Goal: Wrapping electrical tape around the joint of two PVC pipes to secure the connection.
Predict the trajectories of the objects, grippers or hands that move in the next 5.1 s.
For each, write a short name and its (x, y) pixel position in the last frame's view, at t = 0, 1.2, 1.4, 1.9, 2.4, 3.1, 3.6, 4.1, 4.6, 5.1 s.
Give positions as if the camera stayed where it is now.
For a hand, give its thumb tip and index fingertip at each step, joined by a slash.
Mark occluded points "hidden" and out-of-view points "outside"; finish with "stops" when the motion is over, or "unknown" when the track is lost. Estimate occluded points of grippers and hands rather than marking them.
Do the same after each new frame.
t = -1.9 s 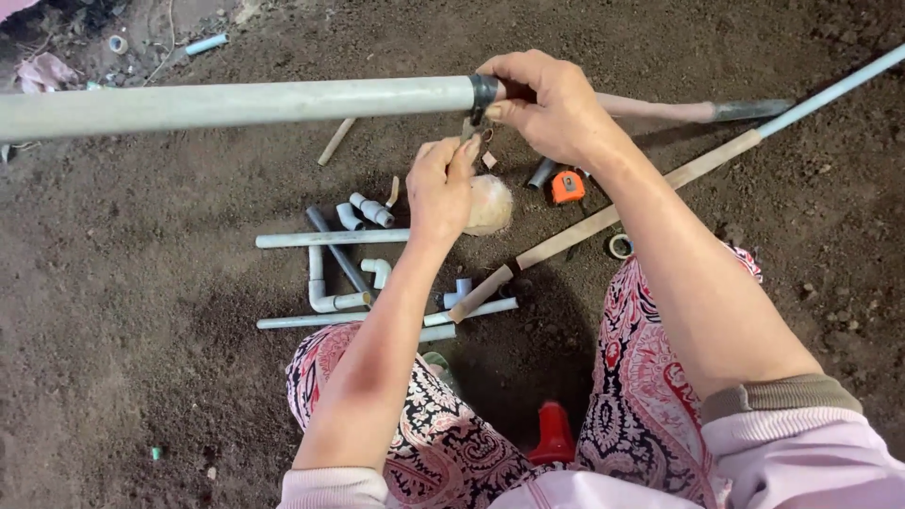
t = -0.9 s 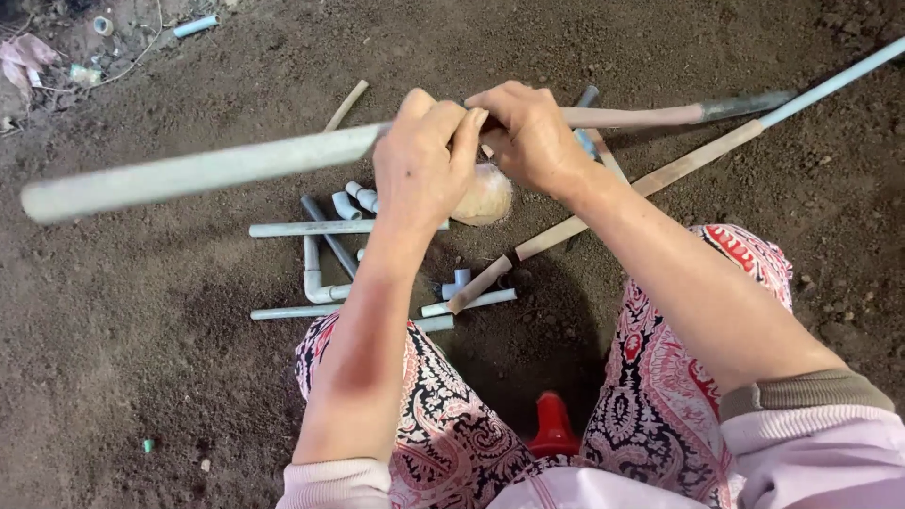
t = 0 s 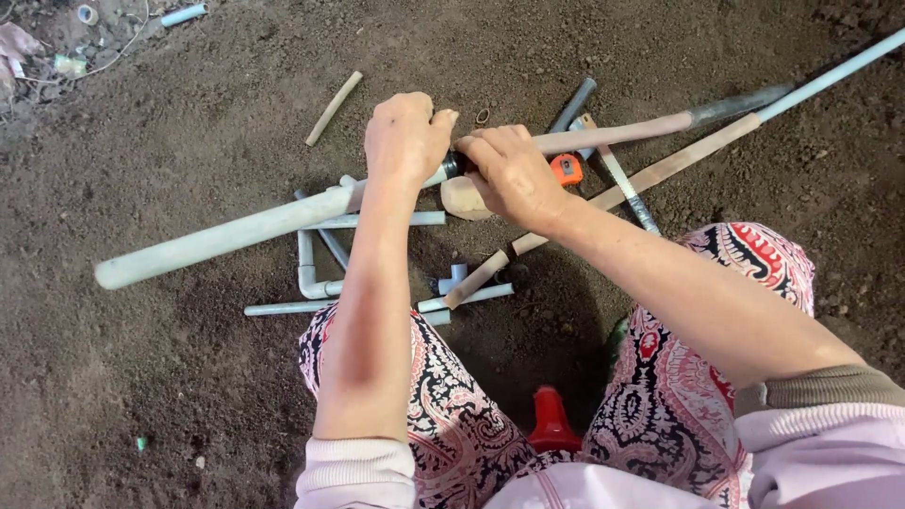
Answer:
long joined pale blue and brown PVC pipe: (438, 170) (463, 108) (465, 109) (463, 93) (405, 126) (360, 128) (404, 189) (434, 204) (436, 201) (431, 176)
black tape strip: (452, 163) (494, 103) (494, 107) (490, 92) (432, 121) (399, 119) (431, 178) (451, 195) (457, 189) (483, 156)
black tape strip: (518, 276) (518, 276) (518, 276) (518, 276) (518, 276) (518, 276) (518, 276) (518, 276) (507, 268) (502, 243)
left hand: (447, 110)/(426, 133) (479, 127)/(461, 113) (474, 123)/(464, 129) (485, 124)/(492, 126) (425, 111)/(421, 123) (392, 116)/(397, 124) (425, 183)/(433, 186) (452, 202)/(460, 204) (462, 199)/(467, 198) (468, 165)/(475, 183)
right hand: (476, 167)/(458, 147) (501, 125)/(476, 96) (502, 124)/(478, 100) (499, 111)/(472, 84) (560, 48)/(572, 28) (611, 105)/(633, 117) unknown

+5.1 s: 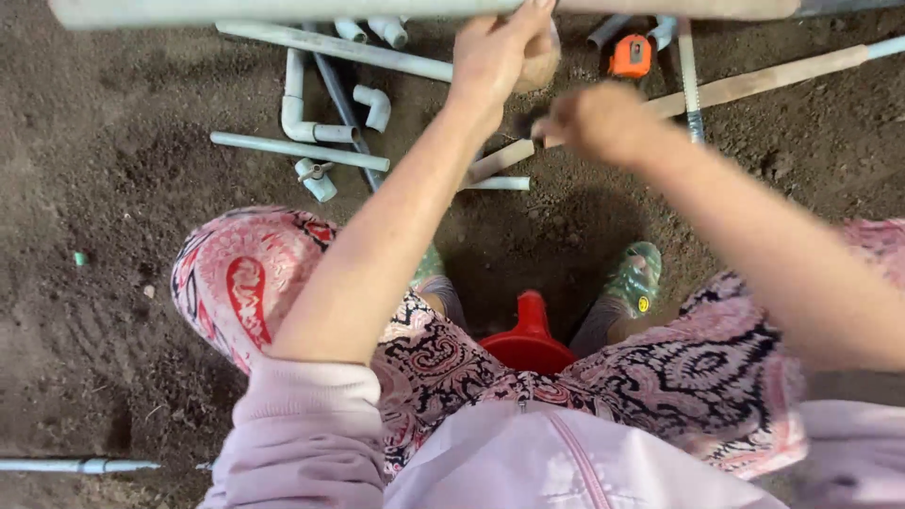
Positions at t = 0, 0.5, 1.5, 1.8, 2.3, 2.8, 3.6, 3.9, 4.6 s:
long joined pale blue and brown PVC pipe: (495, 4) outside outside outside outside outside (539, 11) (538, 13) outside
black tape strip: (542, 131) (552, 86) outside outside outside (580, 1) outside outside outside
left hand: (550, 0)/(548, 33) outside outside outside outside outside outside outside outside

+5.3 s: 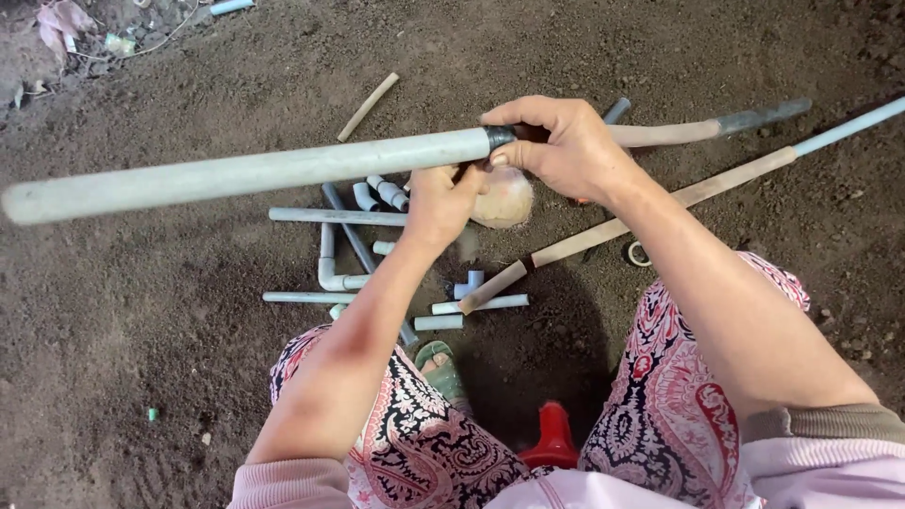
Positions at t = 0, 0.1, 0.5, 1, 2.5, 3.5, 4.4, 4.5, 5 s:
long joined pale blue and brown PVC pipe: (467, 144) (463, 145) (456, 132) (451, 162) (469, 203) (494, 185) (505, 193) (503, 189) (497, 188)
black tape strip: (493, 147) (488, 150) (484, 160) (482, 158) (480, 171) (502, 142) (503, 155) (506, 156) (503, 163)
left hand: (487, 159)/(497, 166) (489, 168)/(499, 179) (493, 189)/(496, 208) (490, 170)/(495, 183) (476, 129)/(474, 140) (483, 133)/(463, 89) (485, 145)/(490, 139) (494, 163)/(495, 146) (487, 163)/(490, 165)
right hand: (488, 158)/(486, 117) (488, 155)/(483, 118) (493, 139)/(477, 108) (486, 169)/(474, 146) (482, 180)/(490, 190) (511, 151)/(525, 172) (521, 155)/(523, 172) (517, 154)/(527, 172) (508, 154)/(514, 173)

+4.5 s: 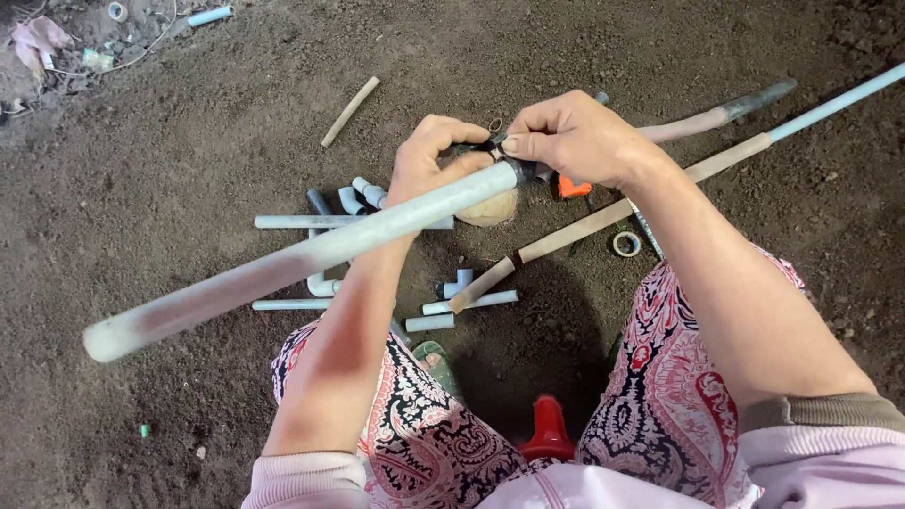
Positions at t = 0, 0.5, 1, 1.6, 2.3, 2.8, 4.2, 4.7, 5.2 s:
long joined pale blue and brown PVC pipe: (492, 180) (486, 179) (480, 176) (456, 139) (452, 152) (443, 155) (456, 148) stops
black tape strip: (493, 147) (491, 155) (496, 156) (485, 141) (481, 147) (472, 149) (483, 130) (485, 131) (488, 139)
left hand: (482, 154)/(482, 137) (475, 155)/(478, 157) (470, 159)/(469, 171) (483, 169)/(482, 164) (491, 182)/(492, 190) (488, 175)/(483, 198) (511, 189)/(510, 181) (489, 151)/(463, 130) (496, 169)/(479, 131)
right hand: (504, 144)/(515, 162) (495, 145)/(502, 163) (506, 162)/(500, 166) (497, 153)/(484, 131) (498, 153)/(479, 136) (490, 153)/(486, 136) (485, 129)/(488, 137) (482, 121)/(493, 125) (488, 126)/(498, 134)

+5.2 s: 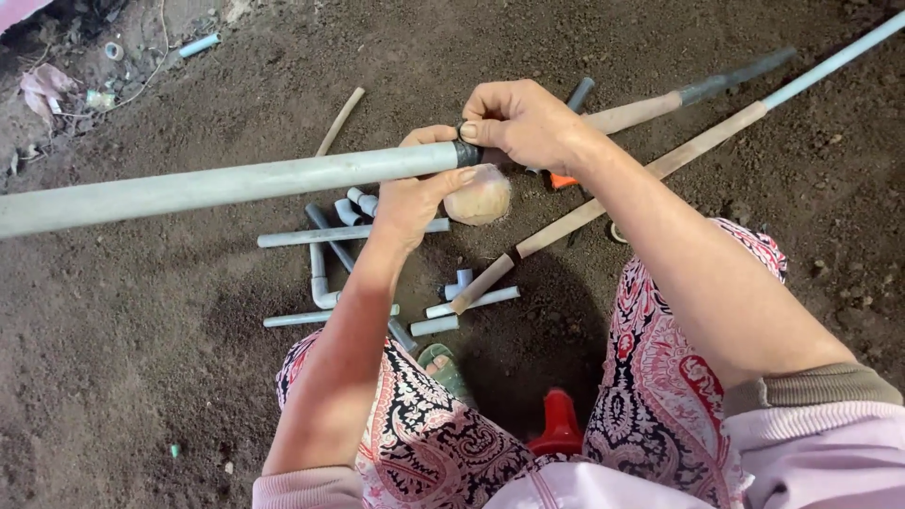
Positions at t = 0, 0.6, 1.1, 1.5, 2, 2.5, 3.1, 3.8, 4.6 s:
long joined pale blue and brown PVC pipe: (438, 157) (430, 144) (440, 149) (444, 160) (417, 149) (429, 151) (431, 152) (432, 152) (422, 137)
black tape strip: (465, 144) (459, 129) (468, 144) (472, 154) (458, 144) (458, 146) (457, 146) (457, 146) (449, 128)
left hand: (476, 173)/(456, 137) (466, 148)/(437, 122) (470, 165)/(447, 131) (471, 177)/(454, 141) (453, 136)/(442, 131) (456, 147)/(444, 129) (463, 151)/(440, 136) (464, 154)/(450, 137) (457, 135)/(430, 120)
right hand: (464, 132)/(475, 139) (463, 119)/(474, 122) (472, 135)/(474, 133) (476, 155)/(466, 149) (464, 148)/(453, 143) (460, 146)/(452, 138) (466, 135)/(451, 141) (462, 142)/(458, 147) (474, 144)/(461, 133)

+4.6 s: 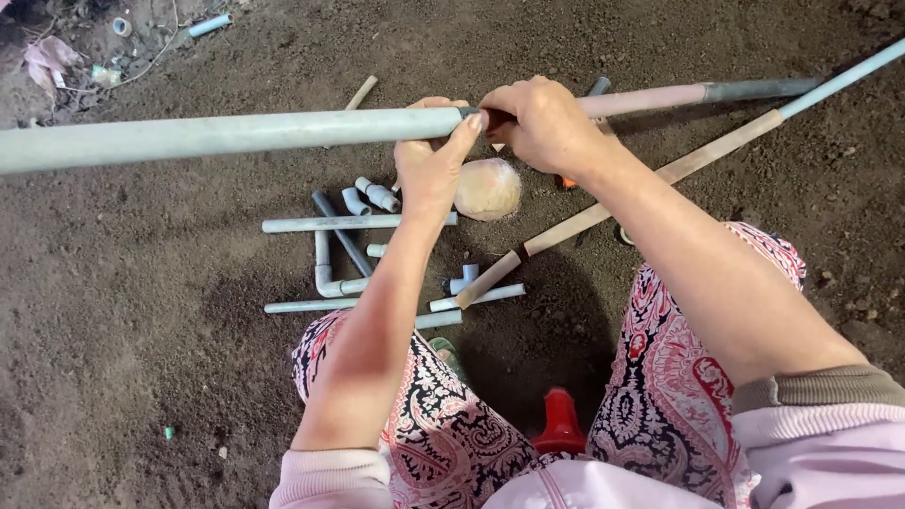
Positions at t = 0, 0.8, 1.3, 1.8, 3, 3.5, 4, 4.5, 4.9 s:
long joined pale blue and brown PVC pipe: (443, 123) (447, 119) (443, 120) (381, 104) (369, 70) (356, 65) (363, 56) (371, 69) (369, 69)
black tape strip: (471, 116) (476, 114) (472, 118) (410, 109) (393, 77) (385, 75) (395, 65) (400, 79) (397, 80)
left hand: (479, 122)/(453, 106) (489, 119)/(466, 97) (483, 109)/(458, 90) (443, 84)/(452, 90) (374, 94)/(402, 83) (367, 97)/(393, 89) (360, 91)/(364, 82) (378, 98)/(380, 94) (375, 97)/(379, 95)
right hand: (494, 133)/(481, 122) (494, 132)/(485, 118) (501, 122)/(487, 123) (535, 137)/(516, 78) (495, 113)/(481, 77) (414, 94)/(395, 40) (418, 83)/(398, 48) (419, 93)/(421, 71) (423, 101)/(415, 68)

